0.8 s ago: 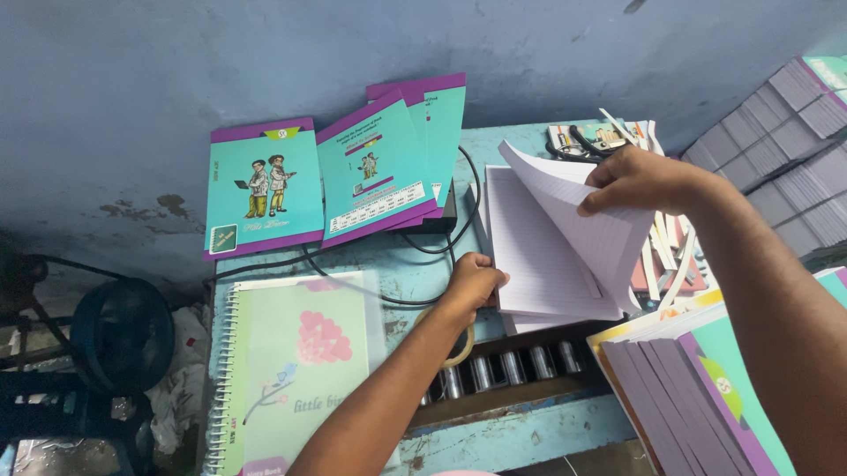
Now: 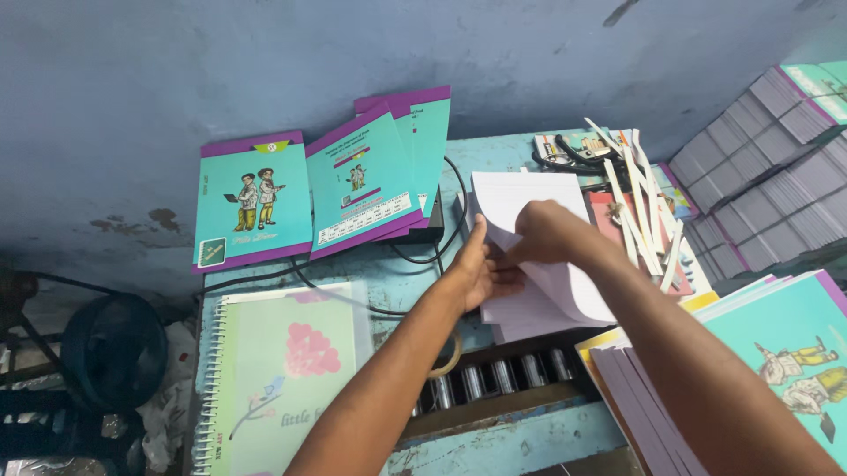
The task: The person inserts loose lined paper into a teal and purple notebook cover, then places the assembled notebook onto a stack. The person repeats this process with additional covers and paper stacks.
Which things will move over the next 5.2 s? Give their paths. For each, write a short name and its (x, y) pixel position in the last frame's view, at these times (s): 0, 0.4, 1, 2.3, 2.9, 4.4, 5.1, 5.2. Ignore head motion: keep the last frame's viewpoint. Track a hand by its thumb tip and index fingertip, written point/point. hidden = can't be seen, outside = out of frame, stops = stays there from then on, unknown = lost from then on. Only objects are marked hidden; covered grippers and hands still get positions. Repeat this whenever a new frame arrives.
stack of white lined paper: (540, 245) (536, 246) (531, 250) (574, 151) (562, 162) (572, 161) (542, 218) (538, 227)
left hand: (478, 215)/(502, 247) (499, 237)/(506, 249) (493, 256)/(486, 248) (492, 204)/(483, 189) (490, 195)/(470, 181) (503, 200)/(479, 188) (499, 218)/(486, 215) (495, 230)/(480, 230)
right hand: (511, 258)/(528, 246) (492, 269)/(500, 267) (588, 143)/(573, 150) (577, 175)/(584, 149) (569, 189)/(571, 171) (569, 196)/(572, 190) (565, 216)/(570, 210) (558, 224)/(564, 222)

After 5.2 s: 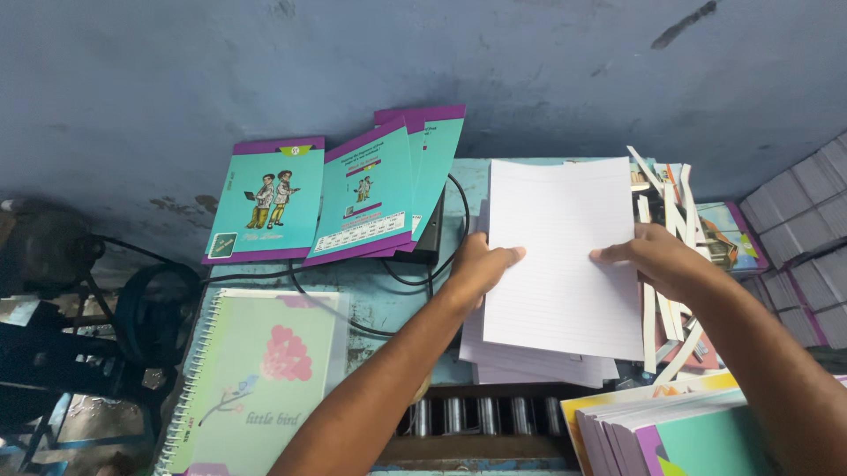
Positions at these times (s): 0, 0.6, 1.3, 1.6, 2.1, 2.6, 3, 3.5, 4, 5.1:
stack of white lined paper: (561, 257) (540, 287) (533, 288) (536, 287) (545, 284) (534, 293) stops
teal and purple notebook cover: (267, 200) (267, 200) (267, 200) (267, 200) (267, 200) (267, 200) (267, 200) (266, 198) (248, 157) (528, 220)
left hand: (521, 252)/(508, 249) (503, 277)/(489, 271) (503, 282)/(476, 276) (508, 283)/(478, 280) (425, 245)/(413, 243) (306, 223)/(297, 223) (284, 236)/(235, 226) (260, 233)/(237, 226) (248, 203)/(239, 200) (459, 241)/(448, 230)
right hand: (594, 254)/(605, 252) (574, 292)/(598, 296) (572, 291)/(625, 234) (574, 292)/(617, 241) (583, 255)/(621, 233) (495, 210)/(513, 192) (445, 218)/(455, 205) (443, 228)/(451, 219) (434, 214)/(441, 211) (595, 210)/(599, 206)

